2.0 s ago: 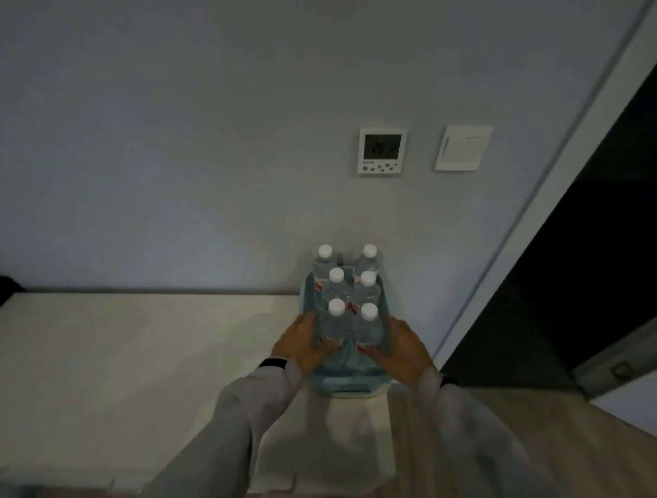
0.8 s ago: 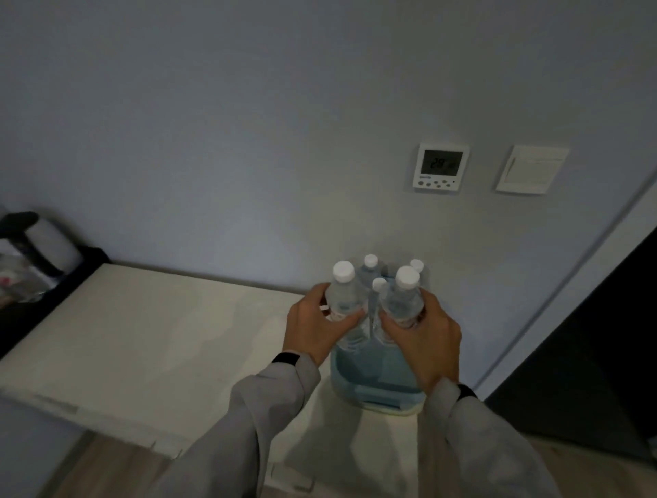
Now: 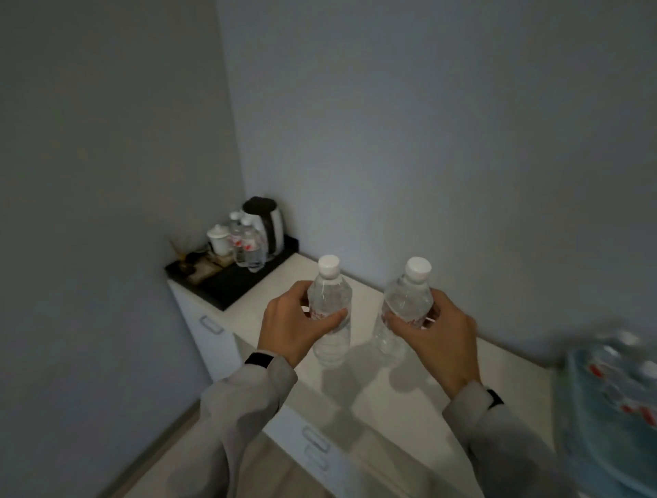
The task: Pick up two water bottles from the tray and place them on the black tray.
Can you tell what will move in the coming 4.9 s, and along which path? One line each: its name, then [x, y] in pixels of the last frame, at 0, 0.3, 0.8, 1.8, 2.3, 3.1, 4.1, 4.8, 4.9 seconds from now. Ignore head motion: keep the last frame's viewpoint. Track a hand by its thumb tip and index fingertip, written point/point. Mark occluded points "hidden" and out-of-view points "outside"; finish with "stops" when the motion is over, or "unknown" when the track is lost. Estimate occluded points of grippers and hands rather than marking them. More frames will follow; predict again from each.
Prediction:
clear water bottle with white cap: [330, 311] [228, 270] [171, 223] [207, 234] [215, 235] [217, 237] stops
clear water bottle with white cap: [403, 310] [284, 262] [211, 225] [225, 240] stops
left hand: [346, 313]/[326, 290] [239, 270]/[225, 253] [177, 225]/[171, 211] [211, 234]/[213, 226] [222, 235]/[223, 228] [220, 236]/[224, 227] [225, 235]/[230, 229] stops
right hand: [386, 318]/[408, 293] [271, 266]/[290, 250] [198, 228]/[219, 216] [219, 239]/[231, 237] [225, 243]/[238, 240] [224, 243]/[243, 238] [226, 240]/[241, 236] stops

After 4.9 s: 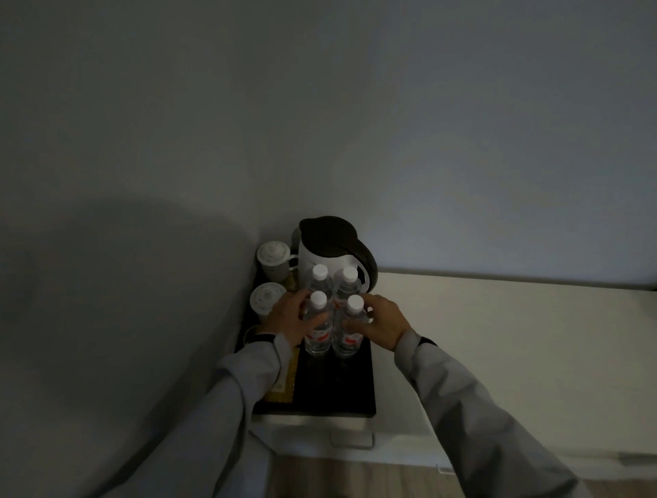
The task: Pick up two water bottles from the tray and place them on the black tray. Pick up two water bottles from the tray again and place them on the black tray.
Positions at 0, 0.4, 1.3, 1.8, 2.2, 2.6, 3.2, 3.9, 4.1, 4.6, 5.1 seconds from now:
left hand: [329, 315]/[319, 297] [330, 315]/[321, 297] [329, 312]/[318, 296] [329, 313]/[319, 299] [327, 312]/[319, 300] [329, 310]/[318, 297] [326, 321]/[316, 297] [326, 315]/[316, 294] [326, 299]/[317, 280] [488, 267]/[481, 196] outside
right hand: [345, 322]/[349, 303] [345, 324]/[350, 301] [343, 325]/[350, 297] [341, 321]/[348, 296] [342, 319]/[348, 298] [342, 320]/[347, 297] [343, 326]/[350, 297] [347, 322]/[353, 298] [357, 314]/[368, 290] [561, 283]/[593, 227] outside

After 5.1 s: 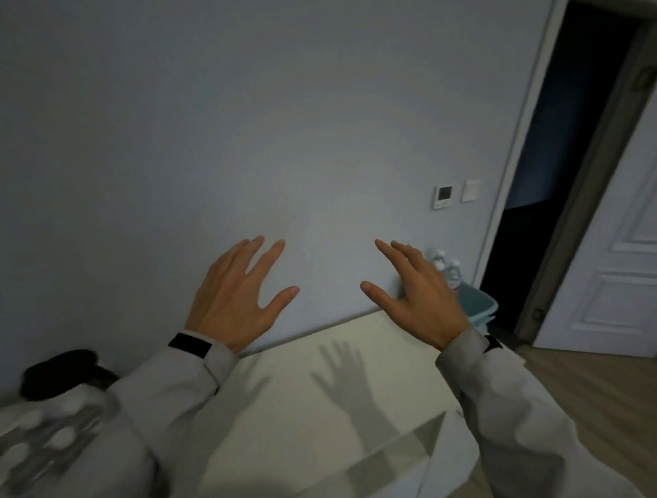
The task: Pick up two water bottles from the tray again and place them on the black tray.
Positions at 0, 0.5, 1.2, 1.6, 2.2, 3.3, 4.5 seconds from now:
clear water bottle with white cap: [436, 283] [436, 283] [436, 283] [436, 283] [437, 283] [434, 265] [137, 458]
clear water bottle with white cap: [452, 278] [452, 278] [452, 278] [452, 278] [453, 277] [466, 250] [227, 370]
left hand: [292, 289]/[278, 243] [428, 242]/[412, 216] [465, 229]/[446, 213] [456, 260]/[437, 249] [455, 275]/[433, 269] [452, 259]/[435, 254] [168, 427]/[104, 435]
right hand: [367, 282]/[382, 238] [485, 246]/[492, 218] [486, 227]/[483, 211] [470, 253]/[463, 246] [457, 282]/[448, 269] [467, 251]/[457, 239] [226, 375]/[204, 343]

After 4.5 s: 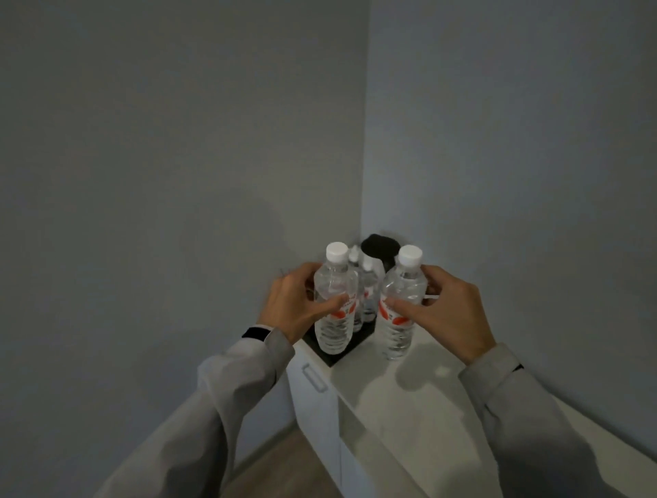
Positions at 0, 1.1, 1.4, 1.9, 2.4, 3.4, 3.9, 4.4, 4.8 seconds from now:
clear water bottle with white cap: [336, 300] [298, 265] [309, 280] [314, 292] [320, 296] stops
clear water bottle with white cap: [400, 303] [323, 273] [330, 290] [328, 301] stops
left hand: [347, 295]/[330, 269] [292, 261]/[296, 243] [306, 274]/[311, 258] [311, 288]/[319, 270] [317, 292]/[323, 277] [317, 292]/[323, 280] [319, 289]/[323, 279] [321, 288]/[326, 278] [323, 288]/[328, 277]
right hand: [392, 303]/[404, 271] [307, 265]/[336, 254] [318, 281]/[341, 275] [318, 288]/[338, 291] [321, 292]/[343, 294] [326, 297]/[343, 299] [328, 296]/[346, 294] [328, 293]/[344, 291] [328, 289]/[342, 288]

